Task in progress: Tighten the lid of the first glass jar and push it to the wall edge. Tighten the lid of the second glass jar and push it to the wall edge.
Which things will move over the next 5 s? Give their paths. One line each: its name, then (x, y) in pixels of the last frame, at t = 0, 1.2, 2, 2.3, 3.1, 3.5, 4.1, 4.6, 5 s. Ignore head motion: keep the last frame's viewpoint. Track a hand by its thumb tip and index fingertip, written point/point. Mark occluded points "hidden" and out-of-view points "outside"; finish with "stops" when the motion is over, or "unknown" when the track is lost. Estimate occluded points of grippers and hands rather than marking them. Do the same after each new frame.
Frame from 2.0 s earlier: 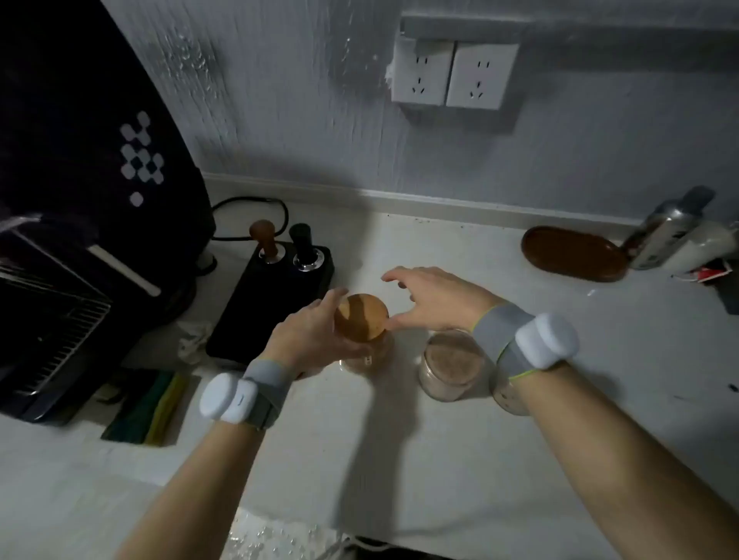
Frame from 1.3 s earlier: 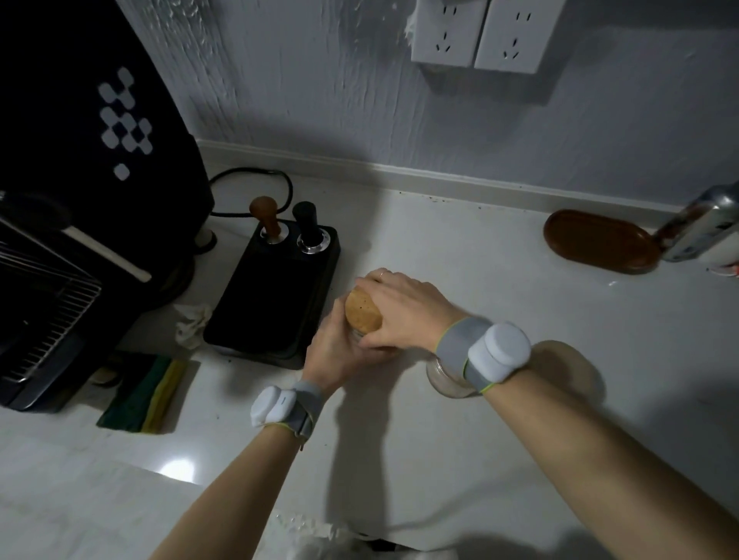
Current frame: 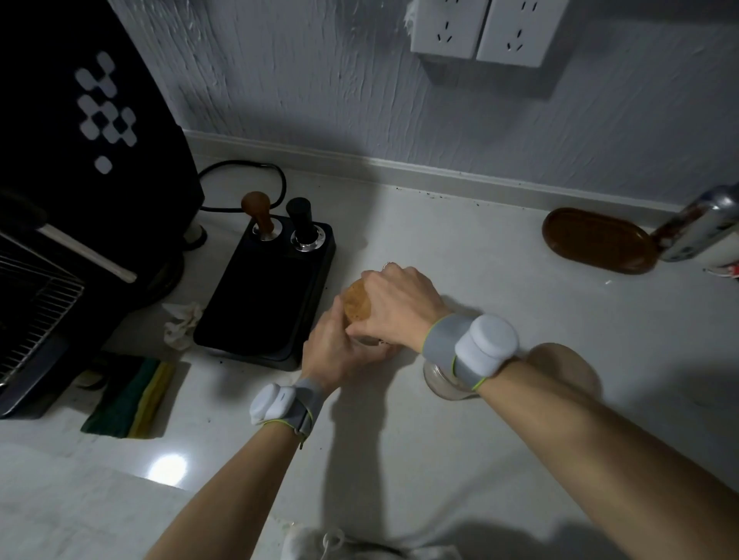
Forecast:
tapered glass jar with wooden lid: (365, 314) (404, 192) (405, 188) stops
left hand: (402, 345)/(362, 299) (432, 205)/(398, 181) (427, 204)/(396, 168) (399, 222)/(374, 206) (433, 402)/(423, 334) (481, 407)/(445, 347) (487, 405)/(447, 341) (481, 401)/(441, 339) (477, 399)/(438, 339)
right hand: (351, 324)/(370, 292) (400, 192)/(410, 159) (400, 192)/(415, 152) (424, 182)/(430, 162) (459, 383)/(435, 322) (466, 394)/(435, 336) (448, 379)/(462, 344) (461, 401)/(439, 337) (459, 403)/(435, 338)

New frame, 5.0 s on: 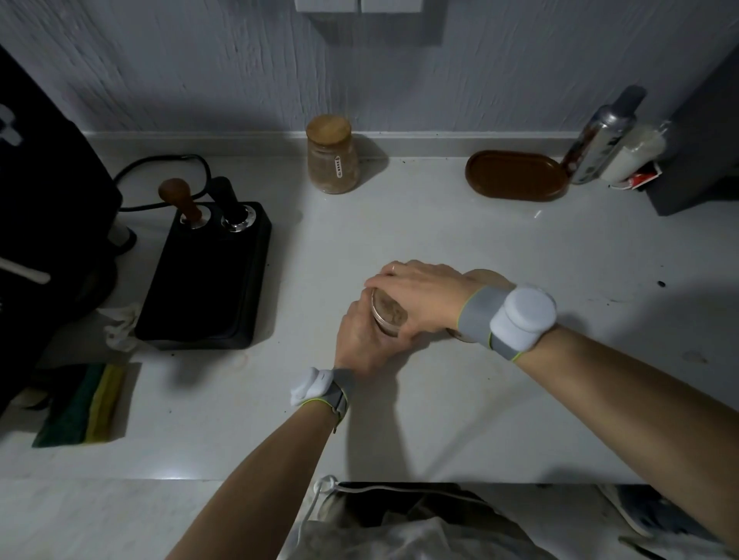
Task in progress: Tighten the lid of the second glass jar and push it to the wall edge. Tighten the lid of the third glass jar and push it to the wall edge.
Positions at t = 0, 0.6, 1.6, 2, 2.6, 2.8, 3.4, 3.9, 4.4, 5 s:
small glass jar with clear lid: (394, 314) (393, 309) (394, 309) (394, 306) (391, 185) (387, 164) stops
left hand: (421, 334)/(380, 289) (423, 334)/(382, 287) (427, 329)/(387, 286) (431, 327)/(390, 283) (412, 210)/(381, 170) (404, 188)/(372, 160) (399, 176)/(370, 155) (394, 208)/(381, 199) (434, 311)/(433, 281) (504, 339)/(466, 291)
right hand: (401, 338)/(373, 286) (385, 323)/(385, 281) (392, 319)/(387, 276) (394, 317)/(395, 284) (383, 198)/(387, 150) (381, 179)/(386, 140) (377, 165)/(382, 133) (396, 169)/(402, 131) (446, 263)/(440, 232) (483, 333)/(457, 285)

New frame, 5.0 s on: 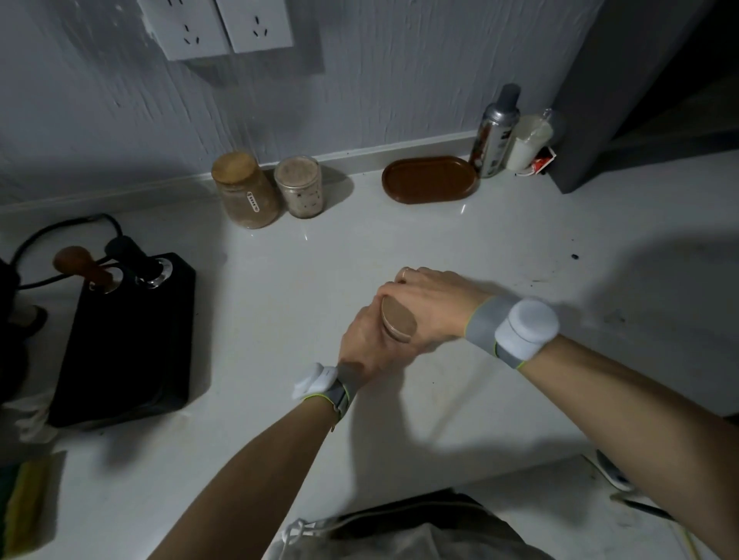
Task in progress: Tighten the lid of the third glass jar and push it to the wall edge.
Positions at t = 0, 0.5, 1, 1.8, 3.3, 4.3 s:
glass jar with tan lid: (404, 322) (404, 320) (406, 324) (403, 321) (362, 201) (349, 170)
left hand: (436, 342)/(396, 301) (429, 345)/(393, 296) (432, 343)/(393, 300) (438, 342)/(394, 299) (377, 222)/(348, 196) (359, 191)/(340, 183)
right hand: (412, 341)/(382, 298) (399, 355)/(387, 287) (411, 341)/(380, 296) (409, 339)/(382, 293) (352, 217)/(351, 176) (339, 188)/(337, 146)

